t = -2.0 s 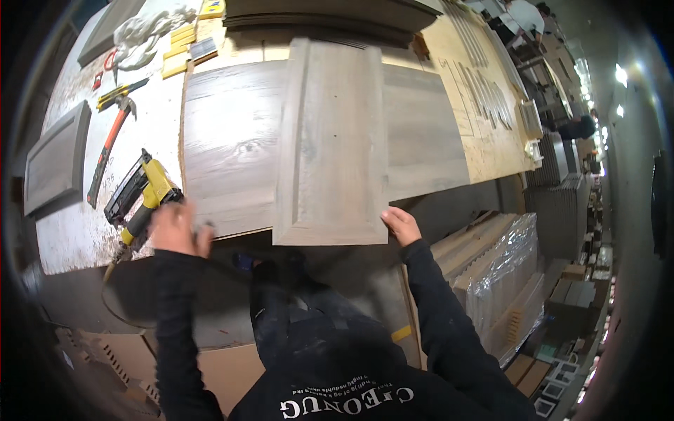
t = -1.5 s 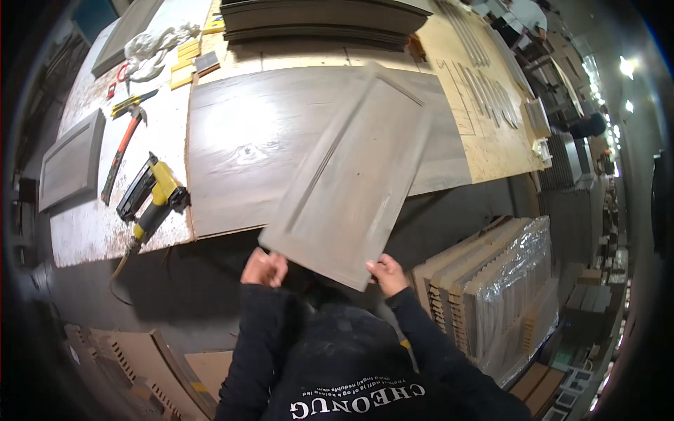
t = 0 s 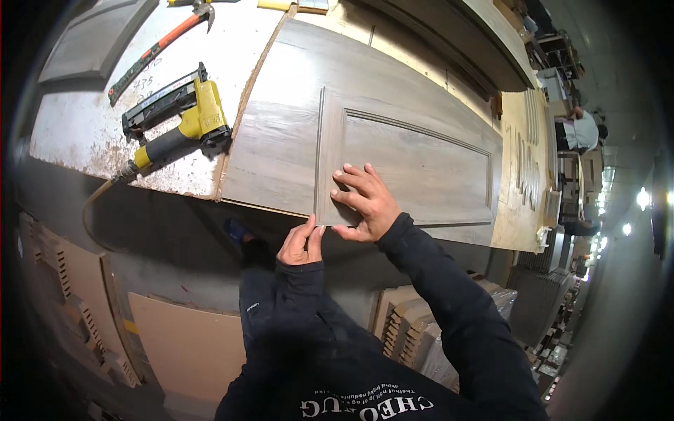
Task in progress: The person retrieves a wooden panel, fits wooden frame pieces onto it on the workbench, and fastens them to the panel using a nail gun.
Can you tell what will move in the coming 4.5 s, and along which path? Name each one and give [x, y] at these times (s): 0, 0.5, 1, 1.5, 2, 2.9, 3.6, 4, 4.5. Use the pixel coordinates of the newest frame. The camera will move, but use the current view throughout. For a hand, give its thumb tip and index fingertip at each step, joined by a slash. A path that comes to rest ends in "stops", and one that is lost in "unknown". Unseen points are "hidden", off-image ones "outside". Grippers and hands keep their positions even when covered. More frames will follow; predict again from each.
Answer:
grey wooden framed door panel: [413, 168] [408, 162] [403, 161] [406, 160] [406, 161] stops
yellow and black nail gun: [181, 118] [181, 118] [181, 118] [181, 118] [181, 118] [235, 235] [260, 255] [272, 246] [273, 247]
left hand: [319, 226]/[313, 214] [322, 233]/[315, 223] [325, 230]/[318, 216] [325, 230]/[319, 217] [321, 237]/[316, 226] [237, 269]/[235, 242] [275, 275]/[269, 247] [280, 277]/[279, 246] [282, 271]/[281, 245]
right hand: [342, 225]/[338, 192] [346, 226]/[343, 190] [350, 226]/[354, 189] [350, 225]/[352, 187] [347, 224]/[340, 186] [352, 228]/[345, 190] [357, 229]/[355, 190] [358, 231]/[357, 191] [359, 235]/[358, 196]

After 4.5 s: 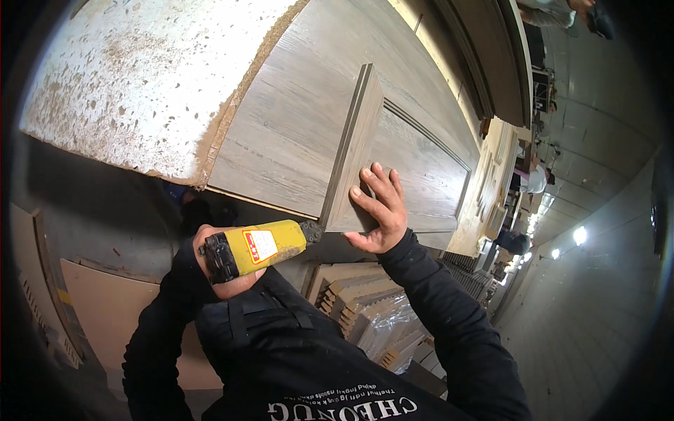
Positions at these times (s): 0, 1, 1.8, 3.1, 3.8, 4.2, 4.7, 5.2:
grey wooden framed door panel: [409, 168] [405, 152] [385, 174] [390, 135] [383, 135] [395, 131] [390, 135] [388, 135]
yellow and black nail gun: [258, 248] [139, 32] stops
left hand: [262, 273]/[260, 241] [282, 133]/[266, 96] [375, 144]/[387, 108] [287, 249]/[272, 217] [296, 249]/[284, 227] [291, 246]/[283, 226] [293, 254]/[288, 235] [290, 258]/[286, 240]
right hand: [345, 232]/[352, 190] [429, 189]/[436, 189] [352, 255]/[357, 249] [311, 249]/[326, 227] [318, 250]/[332, 228] [317, 248]/[334, 224] [315, 251]/[333, 210] [311, 250]/[299, 205]

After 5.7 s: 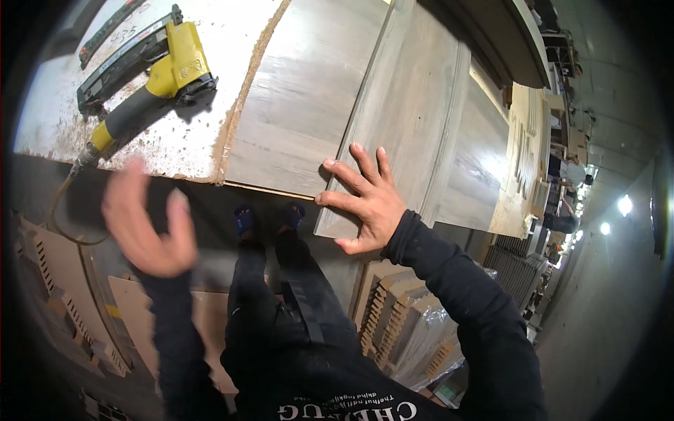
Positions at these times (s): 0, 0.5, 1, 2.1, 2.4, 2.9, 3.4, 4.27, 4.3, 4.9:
grey wooden framed door panel: [400, 114] [406, 111] [405, 115] [410, 117] [411, 115] [412, 113] [381, 117] [455, 133] [454, 129] [464, 121]
yellow and black nail gun: [150, 78] [178, 127] [234, 247] [250, 236] [250, 235] [251, 234] [129, 75] [142, 87] stops
left hand: [176, 197]/[158, 161] [154, 165]/[140, 112] [240, 276]/[239, 244] [256, 263]/[263, 230] unknown

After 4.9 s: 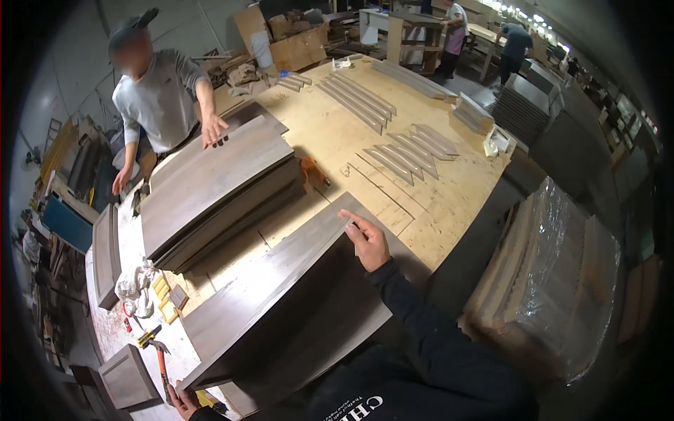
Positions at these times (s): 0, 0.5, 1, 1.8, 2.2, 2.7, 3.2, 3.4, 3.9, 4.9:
grey wooden framed door panel: [290, 300] [271, 303] [263, 326] [261, 328] [265, 329] [261, 324] [278, 307] [294, 309] [309, 312] [309, 316]
left hand: [185, 386]/[174, 378] [185, 395]/[178, 388] [201, 397]/[198, 389] [202, 398]/[199, 388] [220, 401]/[195, 391] [212, 402]/[190, 387] [211, 389]/[205, 385] [246, 398]/[243, 398] [254, 396]/[249, 394] [248, 398]/[242, 399]
right hand: [350, 225]/[345, 212] [353, 233]/[349, 220] [379, 212]/[373, 208] [384, 205]/[376, 199] [396, 207]/[384, 200] [372, 229]/[364, 206] [361, 261]/[353, 254] [380, 290]/[374, 284] [402, 282]/[400, 268] [408, 287]/[409, 279]

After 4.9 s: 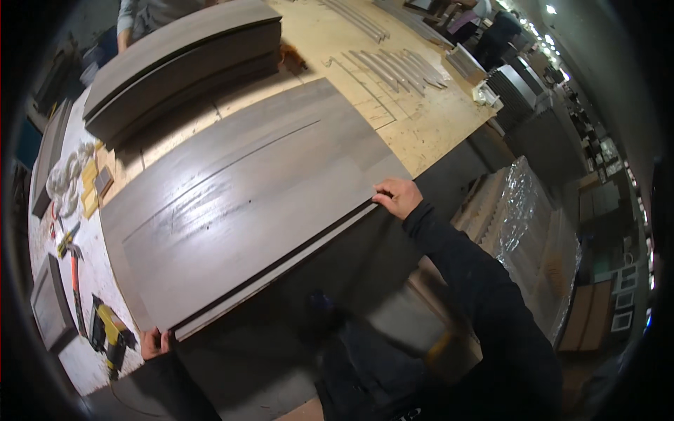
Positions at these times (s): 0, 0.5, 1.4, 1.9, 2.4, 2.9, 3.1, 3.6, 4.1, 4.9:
grey wooden framed door panel: [247, 216] [240, 218] [234, 222] [240, 215] [245, 217] [251, 213] [251, 213] [233, 225] [249, 217] [236, 223]
left hand: [165, 332]/[158, 332] [177, 326]/[150, 317] [287, 259]/[277, 243] [300, 252]/[282, 236] [143, 304]/[133, 301] [146, 307]/[143, 302] [162, 332]/[152, 321] [173, 325]/[165, 325] [169, 273]/[162, 270] [280, 281]/[269, 259]
right hand: [375, 198]/[378, 189] [366, 203]/[377, 178] [223, 161]/[230, 160] [242, 149]/[250, 138] [353, 168]/[358, 166] [368, 181]/[368, 177] [378, 196]/[380, 187] [389, 185]/[393, 181] [370, 165]/[374, 164] [192, 206]/[197, 203]

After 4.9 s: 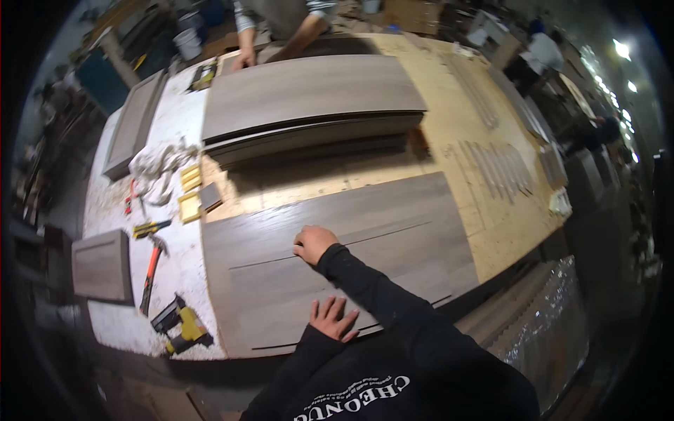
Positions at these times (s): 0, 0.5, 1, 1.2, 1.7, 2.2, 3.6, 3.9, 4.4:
yellow and black nail gun: [182, 325] [181, 320] [196, 339] [226, 364] [252, 364] [245, 363] [216, 312] [218, 300] [213, 276]
left hand: [357, 329]/[354, 311] [214, 335]/[201, 321] [201, 350]/[192, 333] [226, 374]/[222, 356] [257, 379]/[247, 365] [248, 376]/[240, 369] [220, 330]/[216, 319] [217, 316]/[214, 306] [216, 290]/[211, 281]
right hand: [297, 248]/[302, 245] [328, 256]/[331, 227] [276, 275]/[273, 242] [268, 282]/[263, 252] unknown

